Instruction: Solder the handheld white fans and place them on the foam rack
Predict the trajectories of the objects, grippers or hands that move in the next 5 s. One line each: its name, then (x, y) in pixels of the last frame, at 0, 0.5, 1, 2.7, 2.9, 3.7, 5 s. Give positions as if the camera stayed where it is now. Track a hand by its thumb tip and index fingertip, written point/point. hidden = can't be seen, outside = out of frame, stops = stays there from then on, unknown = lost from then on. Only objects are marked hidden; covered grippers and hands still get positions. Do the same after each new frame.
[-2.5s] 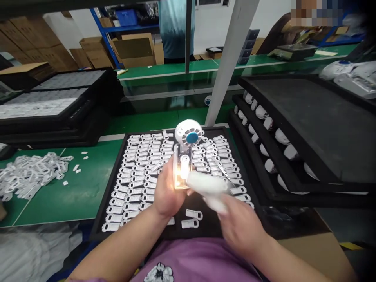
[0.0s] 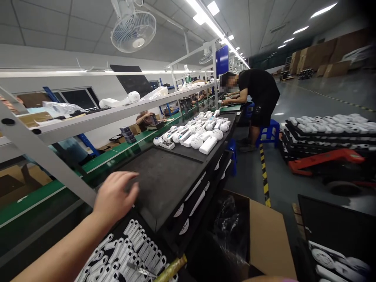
white handheld fan: (210, 142) (210, 141) hidden outside outside outside hidden
cloth-wrapped hammer with yellow handle: (167, 273) (167, 273) (167, 273) outside outside outside outside
left hand: (138, 184)/(137, 178) (217, 149)/(209, 144) unknown

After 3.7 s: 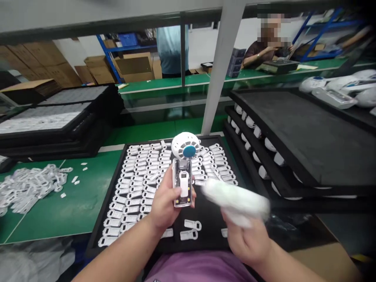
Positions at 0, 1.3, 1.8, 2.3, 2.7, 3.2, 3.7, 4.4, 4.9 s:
white handheld fan: (184, 168) hidden (160, 123) stops
white handheld fan: hidden hidden outside (255, 186) (156, 168) (179, 170) (195, 177) (181, 175) (182, 168)
cloth-wrapped hammer with yellow handle: (238, 208) (230, 198) (230, 198) (230, 198) (230, 198) (230, 198) (230, 198) (221, 195) (228, 193)
small white plastic clip: (193, 225) hidden hidden hidden (191, 219) (195, 208) (202, 192) (184, 186) (181, 182)
right hand: (220, 202)/(215, 205) outside outside unknown

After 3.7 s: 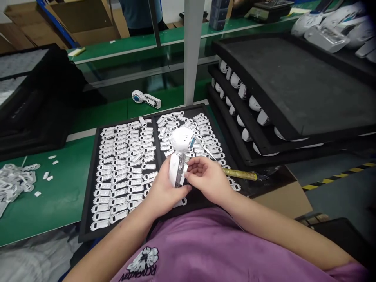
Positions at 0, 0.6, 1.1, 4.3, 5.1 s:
white handheld fan: (180, 155) (163, 156) (157, 150) (142, 89) (142, 89)
cloth-wrapped hammer with yellow handle: (235, 173) (207, 168) (212, 166) (213, 172) (213, 172)
small white plastic clip: (184, 170) (165, 167) (161, 163) hidden hidden
left hand: (191, 186)/(178, 154) (173, 180)/(168, 165) (169, 176)/(162, 156) (186, 169)/(182, 153) (149, 175)/(144, 162)
right hand: (185, 176)/(186, 166) (201, 170)/(202, 163) (198, 179)/(195, 179) unknown

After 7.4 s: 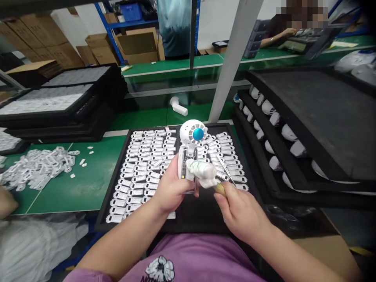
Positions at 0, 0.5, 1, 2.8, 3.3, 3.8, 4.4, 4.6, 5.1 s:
white handheld fan: (190, 153) (185, 160) (185, 153) (204, 106) stops
white handheld fan: hidden hidden hidden outside (316, 124) (185, 170) (159, 164) (173, 164) (178, 165)
cloth-wrapped hammer with yellow handle: (210, 180) (243, 215) (207, 190) hidden hidden hidden (233, 194) stops
small white plastic clip: (190, 167) (185, 174) (188, 165) hidden hidden hidden hidden hidden hidden
left hand: (197, 189)/(191, 161) (172, 159)/(187, 159) (177, 157)/(189, 162) unknown
right hand: (225, 200)/(222, 201) (221, 207)/(217, 207) (219, 207)/(221, 212) outside unknown

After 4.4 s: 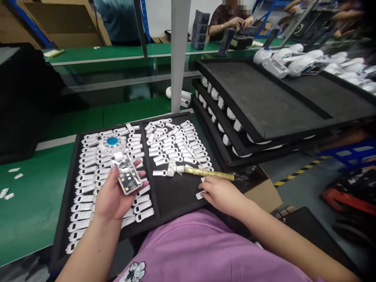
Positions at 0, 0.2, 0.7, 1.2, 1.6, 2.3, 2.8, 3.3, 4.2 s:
white handheld fan: (122, 163) (137, 159) (143, 159) (162, 159) (162, 159) (178, 162) (174, 162) (171, 162) (144, 150)
cloth-wrapped hammer with yellow handle: (200, 172) (200, 172) (200, 172) (200, 172) (200, 172) (200, 172) (200, 172) (200, 172) (171, 167)
small white plastic clip: hidden hidden (190, 183) (181, 194) (183, 194) (187, 177) (186, 177) (176, 178) (149, 162)
left hand: (118, 166)/(127, 159) (135, 163)/(142, 162) (156, 180)/(148, 163) (170, 182)/(161, 161) (172, 182)/(161, 159) (190, 191)/(174, 160) (187, 190)/(171, 160) (182, 187)/(170, 161) (159, 179)/(150, 158)
right hand: (204, 192)/(201, 190) (195, 188)/(196, 189) (192, 194)/(188, 186) (188, 192)/(184, 189) (188, 193)/(186, 191) (186, 178)/(188, 169) (184, 178)/(187, 169) (180, 179)/(180, 164) (184, 178)/(183, 179)

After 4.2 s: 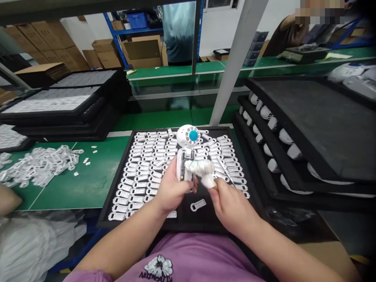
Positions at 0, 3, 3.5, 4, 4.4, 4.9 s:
white handheld fan: hidden hidden hidden outside (214, 166) (206, 187)
small white plastic clip: hidden hidden hidden (240, 200) (249, 189) hidden

